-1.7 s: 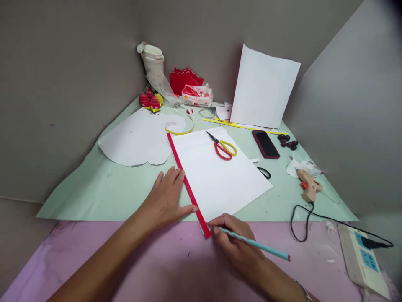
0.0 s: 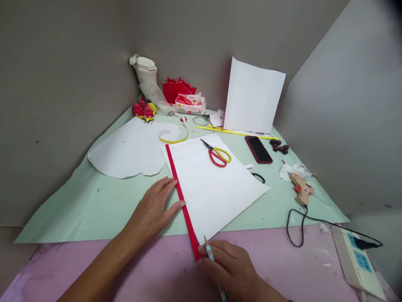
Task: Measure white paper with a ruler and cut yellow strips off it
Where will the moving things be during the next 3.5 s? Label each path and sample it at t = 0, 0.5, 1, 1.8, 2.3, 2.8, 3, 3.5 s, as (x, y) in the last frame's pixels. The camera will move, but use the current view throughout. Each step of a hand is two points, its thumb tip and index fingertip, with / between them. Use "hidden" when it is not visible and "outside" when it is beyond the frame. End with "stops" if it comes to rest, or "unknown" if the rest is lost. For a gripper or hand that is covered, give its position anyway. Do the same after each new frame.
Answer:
red paper strip: (180, 193) (180, 199) (175, 192) (143, 167) (140, 170) (139, 173) (139, 174) (138, 171)
light blue pencil: (215, 269) (191, 282) hidden hidden hidden (164, 173) (148, 156) (148, 156)
left hand: (182, 199)/(177, 182) (173, 189)/(171, 180) (178, 177)/(169, 179) (143, 148)/(139, 147) (135, 148)/(128, 146) (130, 147)/(129, 150) (130, 147)/(129, 151) (133, 148)/(133, 150)
right hand: (206, 270)/(195, 269) (181, 295)/(185, 294) (190, 271)/(182, 261) (288, 181)/(271, 167) (246, 190)/(241, 182) (156, 158)/(154, 153) (149, 147)/(148, 139) (211, 159)/(212, 154)

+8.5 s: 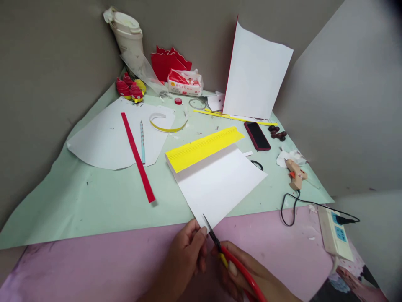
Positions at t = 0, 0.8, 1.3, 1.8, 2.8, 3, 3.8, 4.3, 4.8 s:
left hand: (209, 227)/(206, 242) (210, 228)/(206, 242) (209, 227)/(206, 243) (204, 222)/(203, 245) stops
right hand: (224, 261)/(219, 270) (224, 260)/(219, 267) (223, 260)/(214, 267) (225, 264)/(215, 269) (224, 270)/(209, 271) (226, 271)/(213, 274) (222, 266)/(215, 272) (222, 264)/(213, 268) (223, 268)/(209, 269)

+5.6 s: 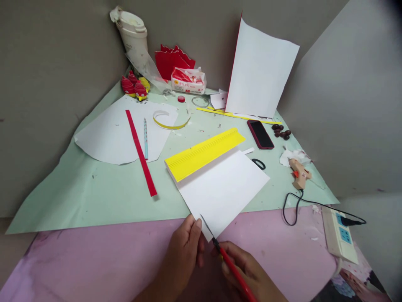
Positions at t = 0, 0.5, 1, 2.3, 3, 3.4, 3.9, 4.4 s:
right hand: (220, 263)/(209, 262) (221, 265)/(208, 265) (217, 269)/(212, 267) (222, 265)/(212, 240) (224, 259)/(214, 243) (228, 261)/(215, 243) (230, 265)/(217, 249) (226, 264)/(222, 265)

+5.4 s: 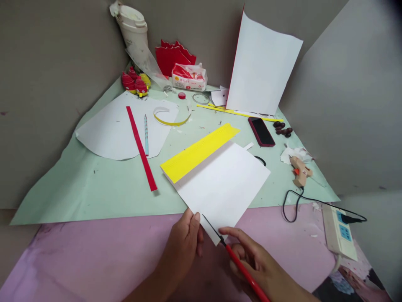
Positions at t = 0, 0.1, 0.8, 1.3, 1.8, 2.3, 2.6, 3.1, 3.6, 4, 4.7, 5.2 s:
right hand: (226, 256)/(218, 235) (225, 255)/(215, 236) (228, 259)/(215, 236) (228, 254)/(220, 256) (226, 255)/(216, 250) (226, 256)/(217, 258) (226, 250)/(218, 254) (225, 254)/(213, 253) (223, 256)/(213, 255) (224, 252)/(219, 257) (223, 257)/(211, 251) (224, 254)/(219, 261)

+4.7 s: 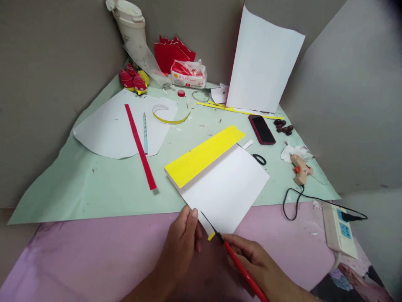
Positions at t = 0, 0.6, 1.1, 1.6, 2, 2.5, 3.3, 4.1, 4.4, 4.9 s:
right hand: (223, 255)/(211, 249) (224, 252)/(219, 259) (220, 251)/(213, 251) (222, 250)/(208, 244) (223, 250)/(206, 242) (222, 251)/(212, 254) (224, 249)/(212, 251) (225, 250)/(215, 253) (224, 249)/(212, 250) (225, 251)/(210, 244)

